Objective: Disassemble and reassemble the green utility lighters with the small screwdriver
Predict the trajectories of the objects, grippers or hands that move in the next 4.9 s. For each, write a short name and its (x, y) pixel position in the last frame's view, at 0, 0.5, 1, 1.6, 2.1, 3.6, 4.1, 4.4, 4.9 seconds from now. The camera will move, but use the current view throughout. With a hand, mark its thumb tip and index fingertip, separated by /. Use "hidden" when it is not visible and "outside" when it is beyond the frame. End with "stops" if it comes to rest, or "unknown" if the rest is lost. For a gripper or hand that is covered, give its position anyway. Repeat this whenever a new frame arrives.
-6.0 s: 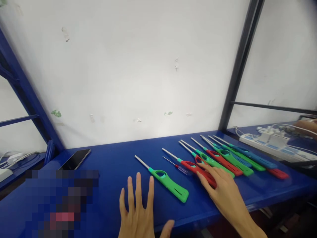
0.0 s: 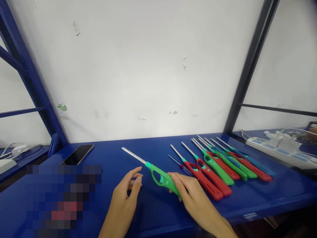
green utility lighter: (163, 179) (161, 203) (158, 197) (156, 202) (152, 196) (155, 201) stops
small screwdriver with purple and red handle: (182, 167) (182, 167) (178, 174) (174, 177) (174, 177) (192, 175) (191, 171) stops
left hand: (140, 175)/(142, 170) (158, 204)/(161, 188) (157, 198)/(162, 188) (157, 197)/(159, 189) (156, 194)/(157, 188) (159, 201)/(163, 190) stops
right hand: (173, 176)/(164, 181) (183, 170)/(178, 169) (184, 171)/(182, 171) (177, 177)/(173, 180) (181, 185)/(175, 188) (194, 174)/(187, 179) (193, 168)/(188, 172) (193, 166)/(189, 170) (191, 168)/(187, 171)

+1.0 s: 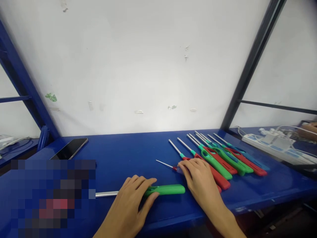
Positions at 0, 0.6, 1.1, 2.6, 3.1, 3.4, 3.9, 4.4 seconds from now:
small screwdriver with purple and red handle: (175, 169) (171, 172) (171, 172) (190, 170) (188, 165) (189, 164) (188, 165) (177, 166)
right hand: (181, 166)/(179, 166) (174, 171)/(170, 175) (177, 179)/(171, 183) (192, 169)/(185, 174) (191, 162)/(185, 167) (191, 161)/(186, 164) (188, 163)/(184, 166) (174, 167)/(171, 155)

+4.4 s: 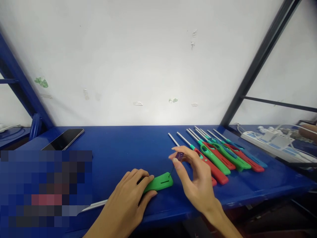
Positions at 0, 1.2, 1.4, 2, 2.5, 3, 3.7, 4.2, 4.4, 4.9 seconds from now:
right hand: (174, 161)/(172, 149) (182, 161)/(175, 153) (178, 161)/(177, 156) (182, 164)/(179, 159) (182, 161)/(179, 157) (180, 161)/(181, 160) (179, 163)/(177, 149) (182, 161)/(179, 150) (175, 163)/(175, 154) (178, 163)/(179, 155)

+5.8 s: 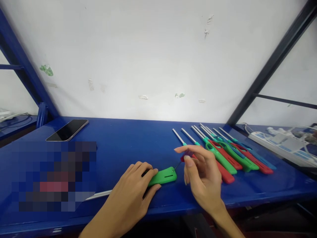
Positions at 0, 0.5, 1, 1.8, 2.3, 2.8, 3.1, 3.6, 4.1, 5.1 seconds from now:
small screwdriver with purple and red handle: (183, 159) (185, 157) (186, 158) (185, 158) (187, 160) (188, 162) (190, 163) (187, 155) (185, 168) (165, 147)
left hand: (156, 183)/(160, 173) (156, 182)/(160, 173) (156, 182)/(160, 173) (159, 188)/(160, 176) (163, 192)/(157, 179) (162, 190)/(158, 179) (157, 185)/(159, 176) (155, 182)/(159, 173) stops

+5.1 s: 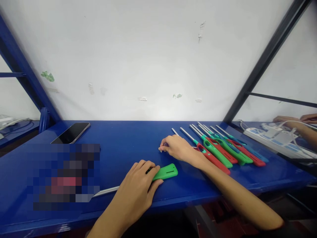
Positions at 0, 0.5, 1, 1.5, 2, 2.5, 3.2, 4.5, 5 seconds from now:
green utility lighter: (155, 175) (155, 175) (155, 175) (154, 174) (147, 175) (159, 167) (160, 170) hidden hidden
small screwdriver with purple and red handle: (165, 145) (163, 146) (165, 136) (167, 134) (172, 148) stops
tiny silver screw: (161, 151) (161, 152) (162, 159) stops
left hand: (159, 178)/(162, 169) (159, 178)/(162, 171) (159, 179)/(162, 171) (159, 178)/(160, 167) (138, 180)/(144, 173) (147, 172)/(152, 166) (144, 176)/(150, 175) unknown
right hand: (160, 148)/(161, 150) (158, 146)/(161, 150) (160, 133)/(159, 138) (162, 134)/(161, 136) (177, 155)/(170, 156) (175, 165)/(172, 166) (177, 168)/(174, 168) unknown

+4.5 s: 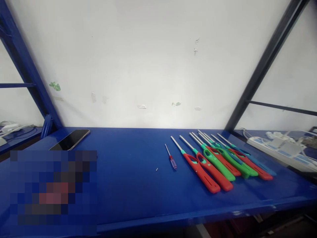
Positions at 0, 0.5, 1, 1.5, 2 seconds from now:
green utility lighter: hidden hidden (166, 195) (162, 189) (162, 190)

